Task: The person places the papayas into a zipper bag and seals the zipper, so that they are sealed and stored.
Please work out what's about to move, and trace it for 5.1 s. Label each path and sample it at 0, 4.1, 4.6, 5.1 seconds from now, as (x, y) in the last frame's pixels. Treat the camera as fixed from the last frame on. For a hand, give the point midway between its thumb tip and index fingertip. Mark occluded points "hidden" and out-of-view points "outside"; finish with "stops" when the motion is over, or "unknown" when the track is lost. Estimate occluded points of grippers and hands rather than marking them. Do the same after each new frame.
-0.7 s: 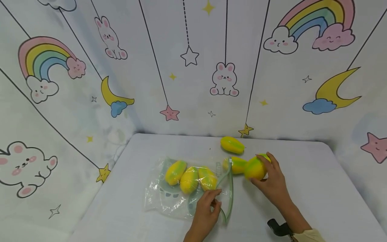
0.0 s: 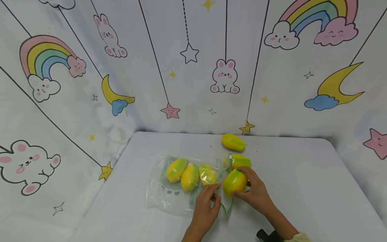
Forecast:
clear zipper bag: (189, 187) (200, 199) (201, 196) (200, 190)
yellow-green papaya: (235, 182) hidden hidden (177, 199)
left hand: (222, 192) (238, 211) (238, 212) (217, 198)

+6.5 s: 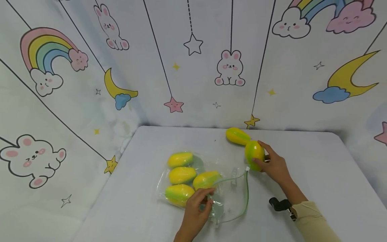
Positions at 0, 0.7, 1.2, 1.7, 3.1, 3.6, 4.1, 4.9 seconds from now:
clear zipper bag: (203, 186) (204, 185) (204, 180) (204, 181) (207, 186) (212, 189) stops
yellow-green papaya: (180, 195) (180, 195) (180, 195) (180, 195) (180, 195) (180, 195) (180, 195) (188, 199)
yellow-green papaya: (255, 155) (262, 153) (252, 169) (237, 188) (215, 168) (209, 167) (212, 169) (201, 155)
left hand: (215, 197) (221, 191) (227, 184) (235, 189) (248, 208) (254, 217) (253, 210) (221, 190)
right hand: (258, 150) (268, 147) (258, 161) (238, 180) (223, 171) (220, 169) (221, 170) (255, 180)

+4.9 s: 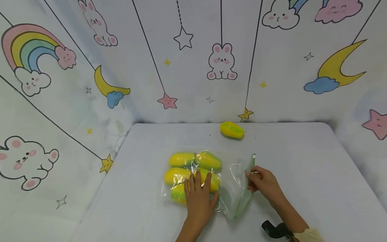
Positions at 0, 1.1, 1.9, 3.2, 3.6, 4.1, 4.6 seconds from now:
clear zipper bag: (207, 184) (193, 163) (194, 165) (193, 167) stops
yellow-green papaya: (182, 194) (173, 179) stops
yellow-green papaya: (232, 130) (232, 130) (231, 130) (251, 129) (252, 136) (246, 156) (232, 174)
left hand: (216, 184) (219, 169) (220, 181) (219, 179) (219, 180) (218, 179) (222, 181)
right hand: (249, 172) (230, 153) (239, 136) (255, 125) (256, 131) (250, 151) (235, 167)

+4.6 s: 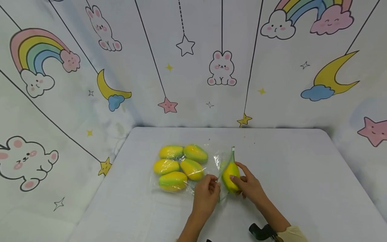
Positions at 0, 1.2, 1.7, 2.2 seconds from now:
yellow-green papaya: (231, 177) (213, 176) stops
left hand: (221, 183) (223, 191) (230, 211) unknown
right hand: (234, 170) (237, 170) (239, 181) unknown

